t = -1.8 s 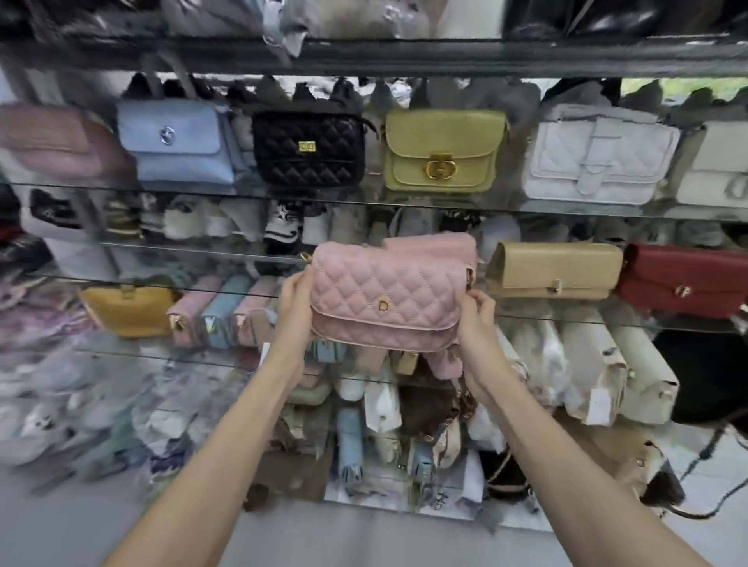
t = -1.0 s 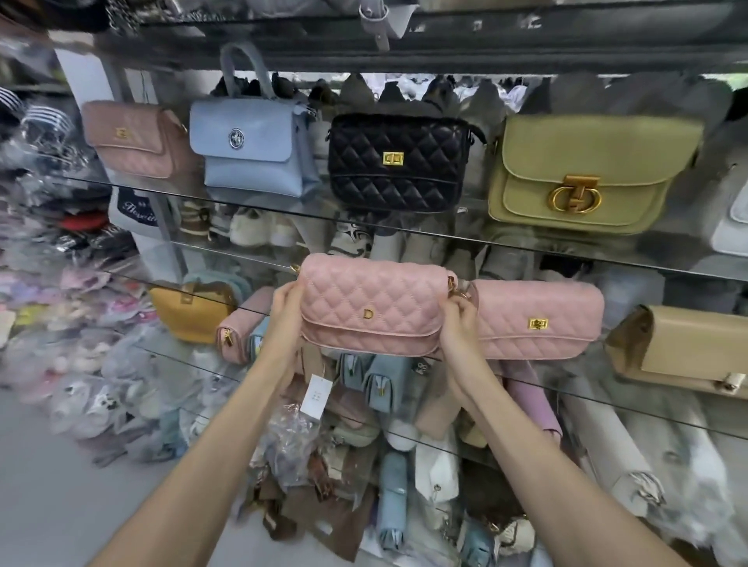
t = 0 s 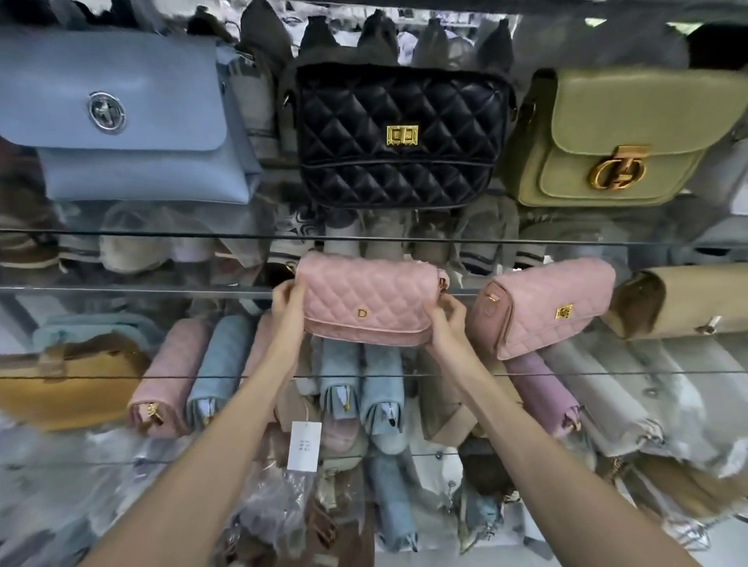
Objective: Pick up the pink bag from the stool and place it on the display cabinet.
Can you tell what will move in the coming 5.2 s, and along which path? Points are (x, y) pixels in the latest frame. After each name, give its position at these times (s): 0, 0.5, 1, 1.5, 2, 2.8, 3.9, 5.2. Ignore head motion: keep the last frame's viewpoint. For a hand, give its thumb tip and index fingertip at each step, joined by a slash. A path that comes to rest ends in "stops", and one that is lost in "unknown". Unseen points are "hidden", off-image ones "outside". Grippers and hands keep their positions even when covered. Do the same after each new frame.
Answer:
left hand: (304, 274)/(305, 280) (277, 276)/(278, 291) (500, 305)/(514, 334) outside outside outside outside outside
right hand: (418, 295)/(432, 295) (445, 319)/(454, 313) (663, 371)/(643, 374) outside unknown

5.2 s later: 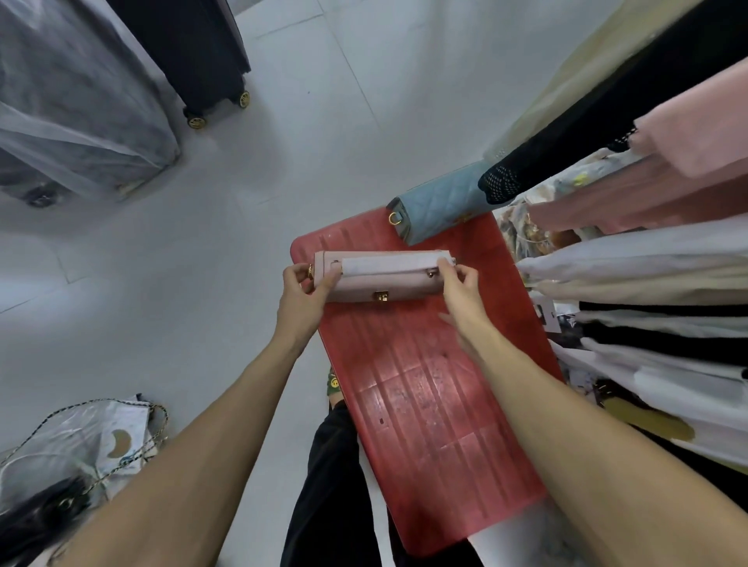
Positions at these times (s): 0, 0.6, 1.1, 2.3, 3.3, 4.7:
smooth pink top-handle bag: (382, 277) (361, 269) (292, 250) hidden hidden hidden
left hand: (336, 268)/(311, 265) (268, 223)/(313, 240) (21, 209)/(161, 207) unknown
right hand: (441, 260)/(446, 270) (448, 235)/(439, 245) (479, 136)/(433, 147) unknown

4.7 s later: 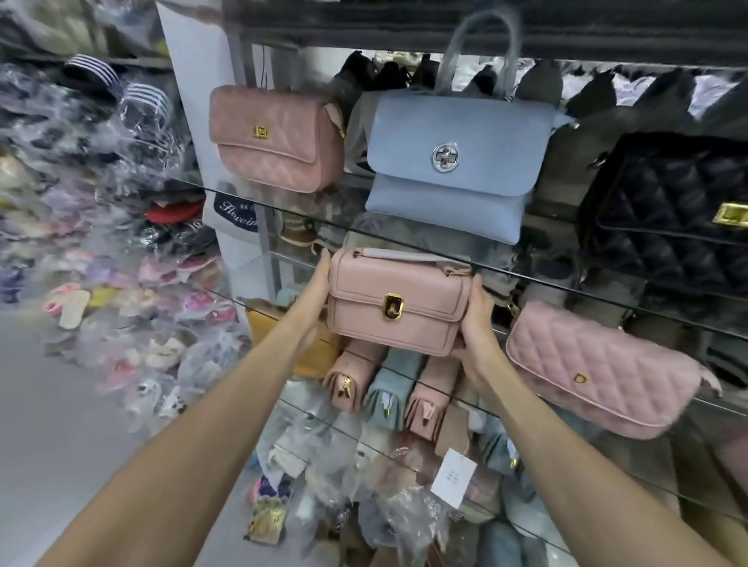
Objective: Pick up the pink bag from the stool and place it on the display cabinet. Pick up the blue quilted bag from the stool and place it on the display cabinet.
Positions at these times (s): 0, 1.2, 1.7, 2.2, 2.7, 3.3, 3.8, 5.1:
smooth pink top-handle bag: (397, 302) (406, 302) (436, 333) hidden hidden hidden hidden hidden
left hand: (326, 248)/(356, 265) (329, 246)/(331, 253) (588, 334)/(591, 358) unknown
right hand: (481, 274)/(462, 286) (476, 307)/(477, 306) (744, 420)/(720, 443) unknown

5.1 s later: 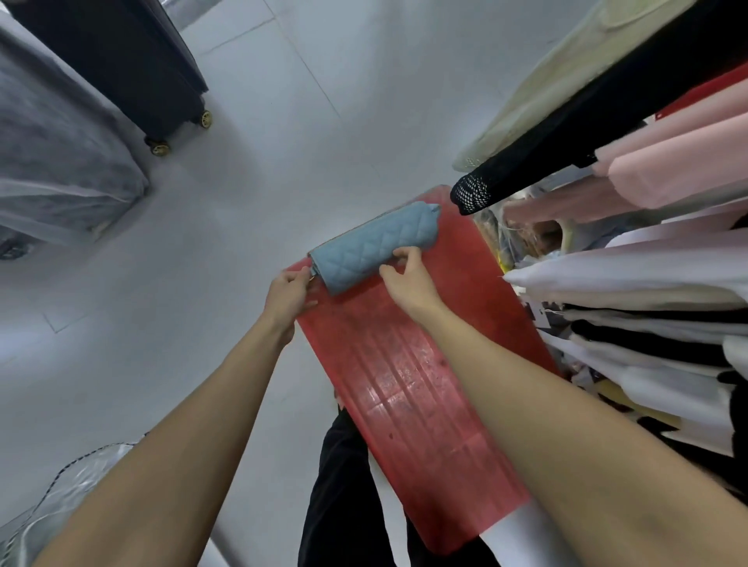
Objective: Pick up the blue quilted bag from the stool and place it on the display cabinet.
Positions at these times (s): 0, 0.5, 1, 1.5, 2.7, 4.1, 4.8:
blue quilted bag: (374, 246) (354, 252) (338, 243) (321, 231) hidden hidden hidden
left hand: (310, 267)/(322, 274) (302, 255)/(291, 263) (272, 221)/(280, 237) (189, 209)/(245, 216) unknown
right hand: (383, 268)/(394, 255) (405, 241)/(432, 243) (397, 220)/(400, 233) (424, 184)/(397, 197) unknown

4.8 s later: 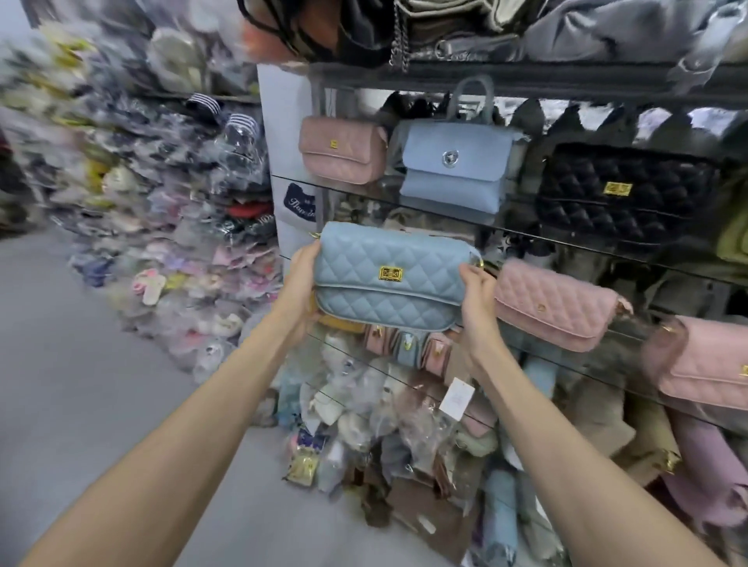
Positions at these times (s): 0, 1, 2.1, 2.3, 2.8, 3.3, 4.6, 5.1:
blue quilted bag: (392, 277) (294, 232) (327, 231) (326, 231) (325, 232) stops
left hand: (324, 241)/(338, 256) (245, 212)/(256, 220) (296, 206)/(308, 213) (296, 206)/(304, 215) (293, 208)/(304, 217) (286, 210)/(301, 220) (281, 215)/(297, 226) (284, 218)/(300, 229)
right hand: (459, 261)/(462, 267) (330, 217)/(334, 223) (358, 220)/(364, 229) (355, 216)/(360, 227) (355, 226)/(361, 235) (346, 226)/(362, 244) (341, 234)/(353, 247) (342, 236)/(349, 246)

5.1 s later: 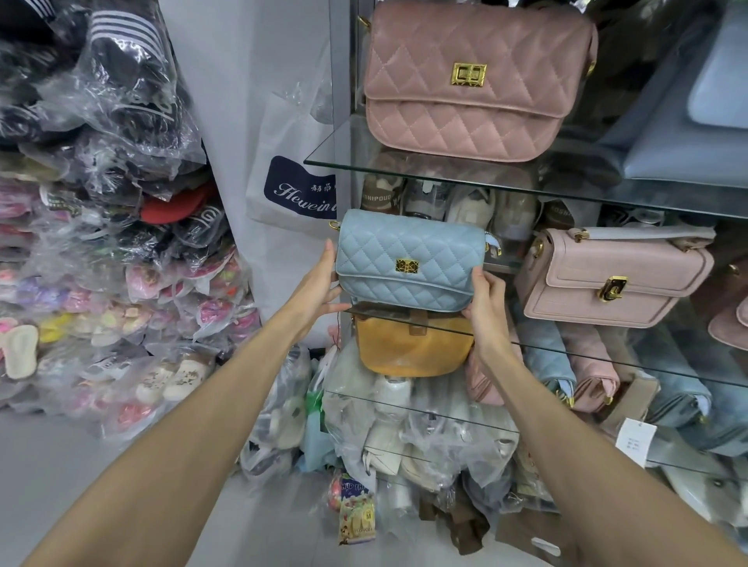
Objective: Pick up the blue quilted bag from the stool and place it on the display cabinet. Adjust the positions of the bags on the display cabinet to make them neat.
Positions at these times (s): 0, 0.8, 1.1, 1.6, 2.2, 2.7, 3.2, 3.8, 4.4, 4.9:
dusty rose quilted bag with gold clasp: (473, 81) (473, 81) (473, 81) (473, 81) (466, 87) (438, 88) (433, 87) stops
left hand: (330, 242)/(347, 250) (335, 252)/(336, 266) (366, 184)/(373, 223) (344, 7)/(348, 49) (332, 10)/(374, 41) outside/(345, 35) (290, 1)/(339, 36) (305, 13)/(353, 34) (304, 42)/(299, 57) (683, 24)/(700, 28)
right hand: (473, 265)/(468, 273) (479, 274)/(486, 281) (507, 224)/(498, 232) (604, 73)/(583, 98) (582, 35)/(555, 70) (562, 29)/(539, 68) (543, 58)/(524, 76) (542, 53)/(519, 77) (601, 83)/(578, 112) outside

